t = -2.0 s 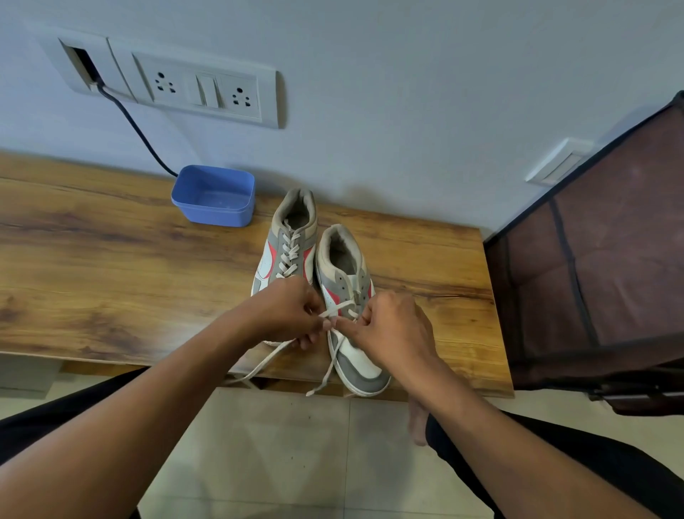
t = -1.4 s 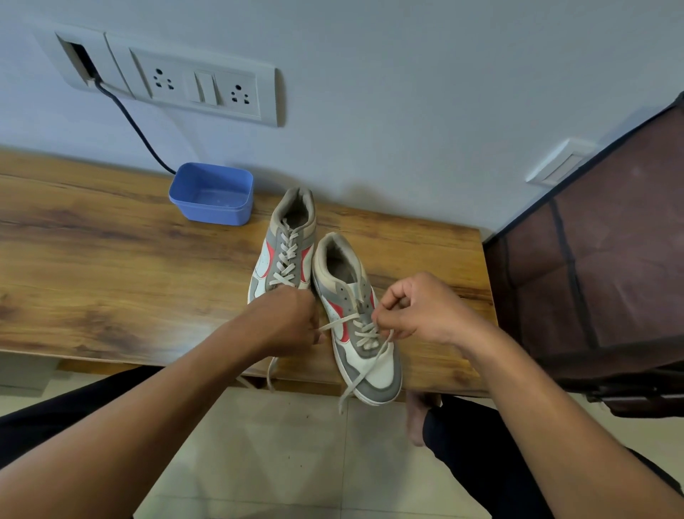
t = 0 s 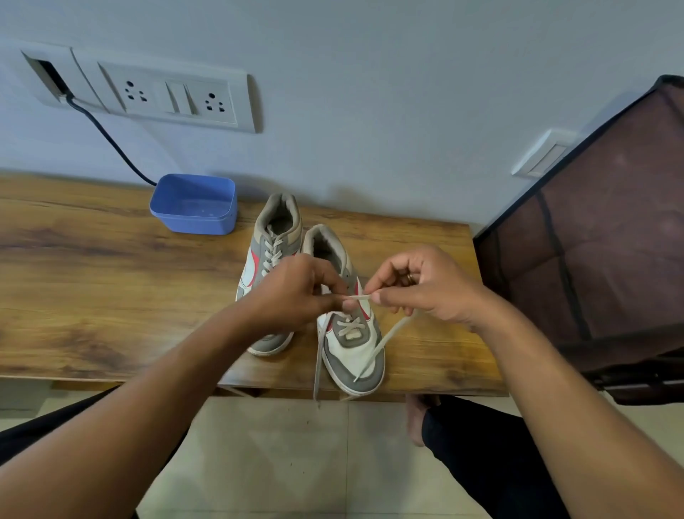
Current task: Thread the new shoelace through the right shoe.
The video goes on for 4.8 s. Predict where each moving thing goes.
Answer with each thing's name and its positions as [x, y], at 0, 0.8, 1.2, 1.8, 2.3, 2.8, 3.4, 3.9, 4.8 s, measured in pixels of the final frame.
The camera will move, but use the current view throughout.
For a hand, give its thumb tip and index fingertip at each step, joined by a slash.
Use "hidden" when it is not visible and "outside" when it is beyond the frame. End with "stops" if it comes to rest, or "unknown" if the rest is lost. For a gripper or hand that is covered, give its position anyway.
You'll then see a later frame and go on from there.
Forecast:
off-white flat shoelace: [359, 300] [350, 291] [349, 295] [357, 318] [374, 320] [356, 339] [356, 339] [354, 331] [350, 325]
left hand: [352, 308]/[344, 306] [344, 299]/[345, 299] [353, 298]/[355, 299] [347, 290]/[349, 288] [347, 288]/[335, 297] [344, 300]/[353, 298] [350, 308]/[353, 305] [355, 304]/[353, 309] [346, 301]/[337, 306]
right hand: [380, 296]/[377, 291] [384, 281]/[383, 274] [370, 261]/[372, 243] [381, 260]/[390, 252] [387, 280]/[386, 279] [365, 308]/[370, 307] [362, 306]/[362, 309] [363, 294]/[364, 295] [347, 292]/[366, 281]

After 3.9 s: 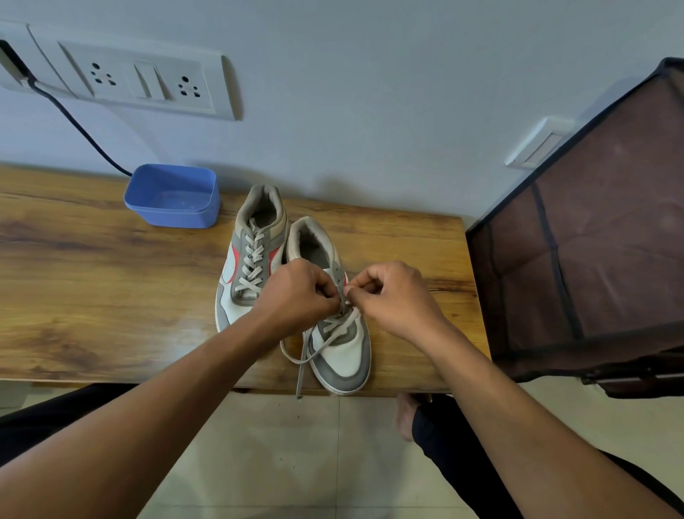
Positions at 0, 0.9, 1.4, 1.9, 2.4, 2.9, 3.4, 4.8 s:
off-white flat shoelace: [338, 330] [333, 323] [322, 316] [319, 310] [324, 317] [323, 318] [317, 312] [317, 313]
left hand: [339, 301]/[337, 307] [329, 298]/[320, 304] [295, 297]/[299, 289] [290, 288]/[289, 289] [319, 308]/[314, 307] [326, 317]/[313, 317] [268, 304]/[265, 305] [308, 335]/[292, 349]
right hand: [347, 290]/[348, 292] [331, 289]/[350, 277] stops

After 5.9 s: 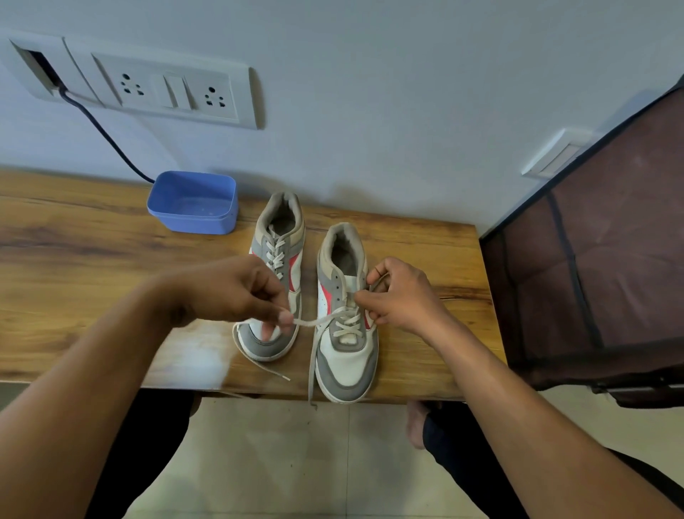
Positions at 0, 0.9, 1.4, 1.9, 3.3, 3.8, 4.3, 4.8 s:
off-white flat shoelace: [331, 318] [360, 320] [352, 323] [351, 326] [361, 311] [361, 308] [382, 317] [373, 330]
left hand: [295, 320]/[289, 331] [336, 321]/[327, 318] [329, 317]/[325, 320] [340, 304]/[346, 296] [355, 302]/[353, 304] [352, 314]/[349, 315] [383, 338]/[380, 338] [356, 295]/[359, 295]
right hand: [353, 298]/[370, 289] [428, 372]/[424, 370] [358, 311]/[359, 317] [356, 317]/[362, 321] [376, 298]/[375, 301] [390, 297]/[388, 293] [376, 273]/[385, 263] [395, 270]/[398, 262]

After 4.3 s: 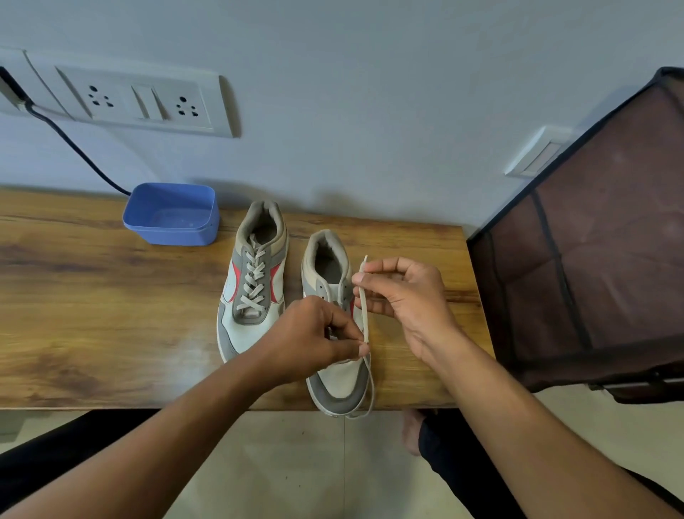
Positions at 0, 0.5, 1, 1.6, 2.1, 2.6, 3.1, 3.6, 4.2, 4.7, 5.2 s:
off-white flat shoelace: [364, 326] [356, 340] [351, 341] [347, 341] [348, 342] [346, 341] [344, 343] [331, 335] [325, 325] stops
left hand: [366, 347]/[363, 348] [337, 304]/[341, 304] [339, 298]/[343, 293] [338, 309]/[343, 305] [340, 313]/[342, 310] [341, 312]/[342, 309] [333, 314]/[337, 317] [296, 309]/[305, 306] [273, 295]/[276, 301] [298, 302]/[289, 314] [287, 311]/[278, 325]
right hand: [357, 281]/[366, 270] [377, 277]/[379, 268] [362, 306]/[360, 309] [357, 310]/[355, 315] [358, 311]/[358, 317] [353, 310]/[353, 313] [336, 301]/[349, 292] [335, 300]/[329, 293] [340, 303]/[336, 296] stops

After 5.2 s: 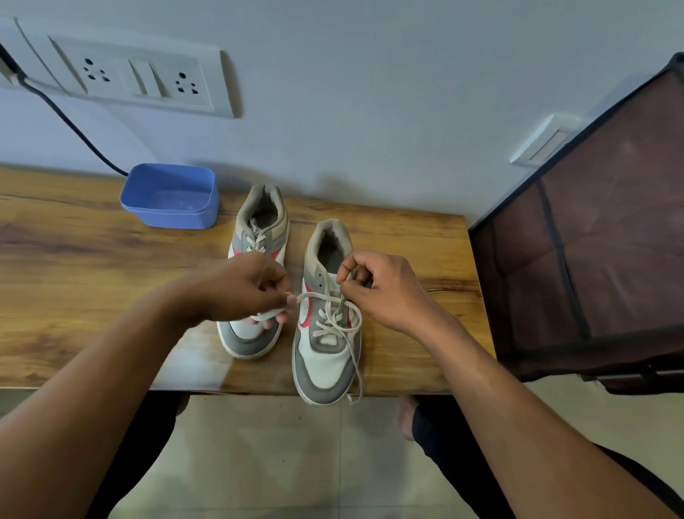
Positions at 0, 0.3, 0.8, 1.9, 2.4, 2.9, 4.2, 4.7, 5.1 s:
off-white flat shoelace: [330, 315] [331, 307] [331, 307] [333, 305] [339, 317] [351, 301] [331, 310] [325, 306] [323, 305]
left hand: [288, 297]/[279, 310] [270, 285]/[275, 291] [269, 277]/[275, 275] [284, 256]/[286, 262] [338, 297]/[339, 302] [322, 285]/[347, 263] [309, 307]/[313, 313] [286, 324]/[289, 316] [292, 318]/[287, 317]
right hand: [344, 286]/[339, 282] [347, 284]/[341, 281] [348, 277]/[344, 279] [348, 286]/[346, 285] [342, 276]/[349, 274] [429, 302]/[427, 307] [346, 314]/[346, 300] [349, 311]/[346, 302] [346, 308]/[345, 300]

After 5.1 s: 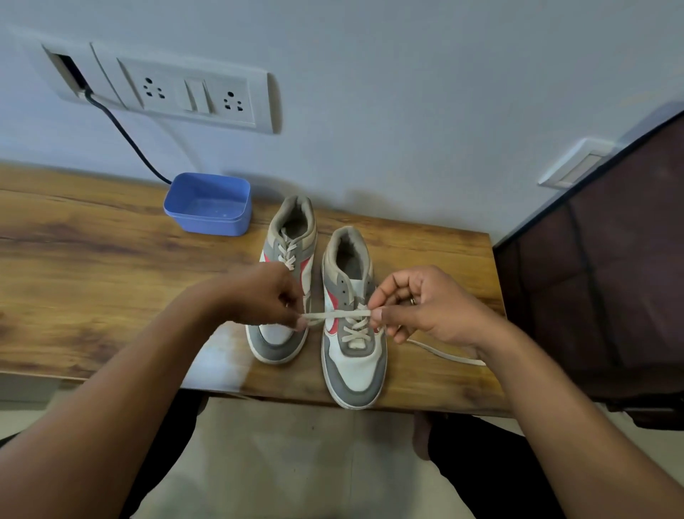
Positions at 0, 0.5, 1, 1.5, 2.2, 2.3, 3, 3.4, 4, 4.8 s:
left hand: [320, 326]/[315, 324] [348, 321]/[342, 321] [348, 294]/[342, 296] [330, 282]/[328, 287] [331, 304]/[337, 295] [330, 304]/[336, 293] [336, 297]/[340, 276] [334, 295]/[356, 272] [330, 283]/[352, 281] [343, 283]/[351, 286]
right hand: [374, 319]/[373, 311] [359, 317]/[358, 307] [352, 293]/[360, 285] [361, 282]/[358, 279] [351, 304]/[348, 300] [350, 304]/[347, 301] [350, 305]/[350, 302] [352, 303]/[351, 303] [355, 305]/[360, 302] [369, 308]/[368, 299]

